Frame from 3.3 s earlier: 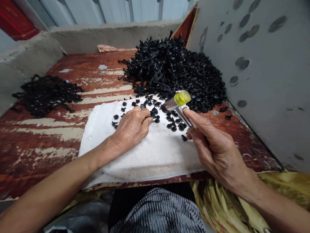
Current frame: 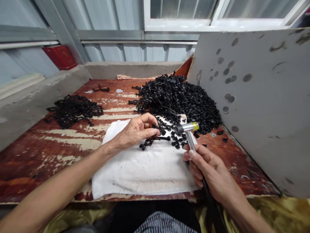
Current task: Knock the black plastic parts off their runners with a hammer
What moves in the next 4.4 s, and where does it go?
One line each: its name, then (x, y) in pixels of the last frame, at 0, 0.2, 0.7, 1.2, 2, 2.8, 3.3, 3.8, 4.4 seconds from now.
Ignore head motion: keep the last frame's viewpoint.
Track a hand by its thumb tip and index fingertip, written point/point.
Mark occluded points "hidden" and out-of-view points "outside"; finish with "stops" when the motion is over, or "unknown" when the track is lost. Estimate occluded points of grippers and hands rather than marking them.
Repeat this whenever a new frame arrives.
hammer with yellow-tipped head: (197, 159) (185, 157) (178, 154) (193, 159) (178, 163) (197, 164) (207, 157) (180, 151) (187, 155)
black plastic runner with diamond-shaped center: (155, 138) (158, 148) (164, 155) (175, 146) (167, 164) (165, 147) (144, 142) (139, 141) (135, 141)
long black plastic runner: hidden hidden hidden (137, 115) (124, 126) stops
left hand: (159, 133)/(154, 126) (165, 142)/(162, 137) (162, 157)/(168, 161) (137, 120)/(138, 117) (165, 160)/(161, 165) (163, 150)/(160, 145) (142, 151)/(142, 139) (139, 149)/(138, 143) (139, 143)/(140, 144)
right hand: (185, 148)/(182, 152) (174, 138)/(175, 145) (163, 141)/(172, 136) (177, 148)/(183, 145) (170, 159)/(169, 161) (187, 157)/(185, 158) (197, 146)/(196, 145) (170, 137)/(171, 135) (172, 143)/(174, 141)

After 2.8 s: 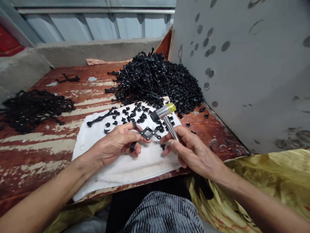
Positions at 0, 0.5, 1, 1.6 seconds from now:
hammer with yellow-tipped head: (180, 144) (190, 135) (163, 134) (170, 138)
black plastic runner with diamond-shaped center: (147, 133) (124, 132) (118, 132) (114, 132)
left hand: (145, 136)/(142, 132) (122, 142)/(122, 129) (119, 140)/(117, 134) (120, 134)/(119, 135)
right hand: (171, 139)/(169, 141) (180, 127)/(179, 125) (152, 122)/(152, 120) (155, 128)/(156, 125)

